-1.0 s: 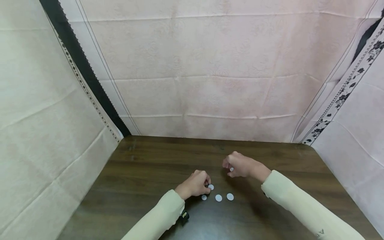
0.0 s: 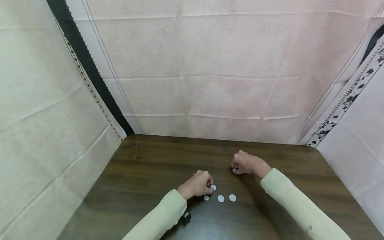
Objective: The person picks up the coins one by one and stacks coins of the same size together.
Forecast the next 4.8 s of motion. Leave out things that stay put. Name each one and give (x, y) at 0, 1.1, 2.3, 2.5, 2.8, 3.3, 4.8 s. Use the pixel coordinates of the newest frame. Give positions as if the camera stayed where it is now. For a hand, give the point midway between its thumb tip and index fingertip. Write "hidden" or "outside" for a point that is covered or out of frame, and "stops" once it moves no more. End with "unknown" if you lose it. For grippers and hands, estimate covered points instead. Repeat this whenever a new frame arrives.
small silver coin: (234, 170) (233, 169) (227, 176) (226, 177) (225, 179) (221, 183) (215, 187)
right hand: (236, 170) (234, 171) (226, 178) (225, 180) (224, 182) (220, 185) (214, 189)

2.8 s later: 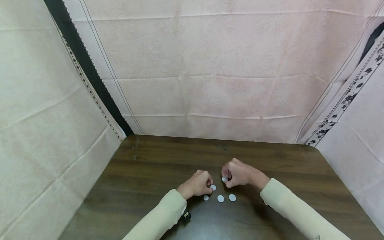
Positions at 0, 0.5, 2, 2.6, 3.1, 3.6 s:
small silver coin: (224, 179) (221, 183) (214, 187) stops
right hand: (224, 182) (220, 185) (213, 189) stops

